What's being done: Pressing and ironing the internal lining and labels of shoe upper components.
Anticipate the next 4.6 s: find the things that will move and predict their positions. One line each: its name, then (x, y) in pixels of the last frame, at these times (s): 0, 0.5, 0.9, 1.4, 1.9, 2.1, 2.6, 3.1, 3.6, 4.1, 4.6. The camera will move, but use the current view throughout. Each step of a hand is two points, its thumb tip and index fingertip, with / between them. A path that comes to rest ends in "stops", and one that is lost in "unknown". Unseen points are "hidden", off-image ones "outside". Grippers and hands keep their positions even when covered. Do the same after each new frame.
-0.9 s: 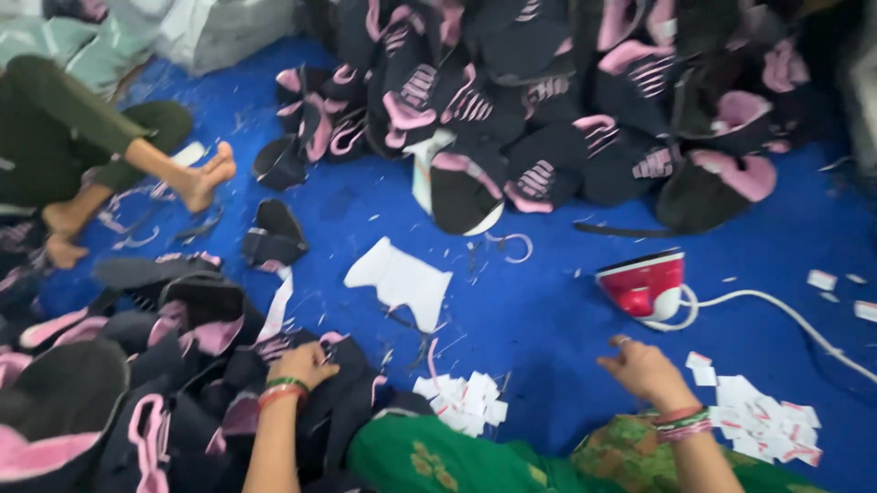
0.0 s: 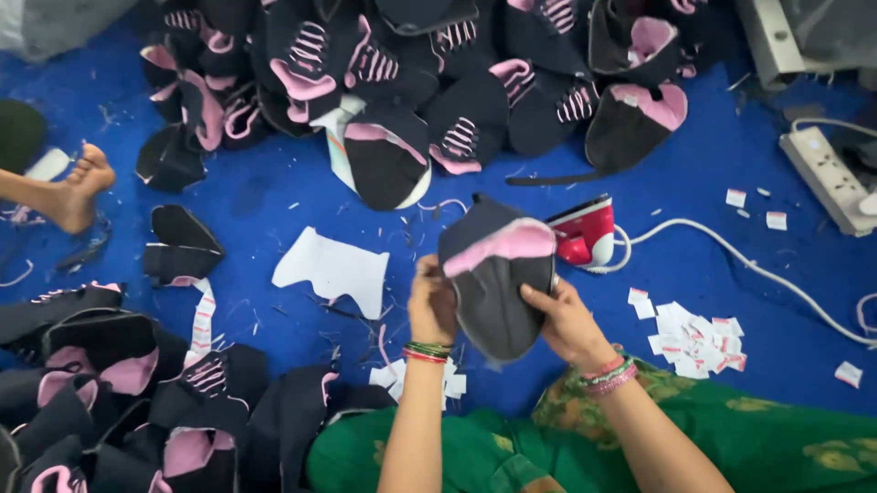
navy shoe upper with pink lining: (497, 281) (501, 273) (519, 281) (511, 289) (510, 285) (511, 283) (511, 281) (507, 275) stops
small white label: hidden hidden hidden (452, 330) (505, 264) (510, 270) (506, 261) hidden hidden hidden hidden
left hand: (436, 278)/(445, 255) (396, 280)/(397, 278) (435, 347)/(419, 336) (454, 323)/(449, 317) (494, 262)/(495, 257) (504, 262)/(508, 256) (503, 264)/(504, 258) (499, 281)/(500, 254) (498, 280)/(497, 256) stops
right hand: (522, 292)/(512, 277) (524, 284)/(519, 272) (539, 291)/(565, 273) (510, 312)/(513, 268) (503, 310)/(507, 275) (505, 309)/(508, 275) (531, 300)/(513, 266) (527, 283)/(511, 256) (526, 278)/(510, 253) (526, 279)/(512, 257) (529, 269)/(516, 249)

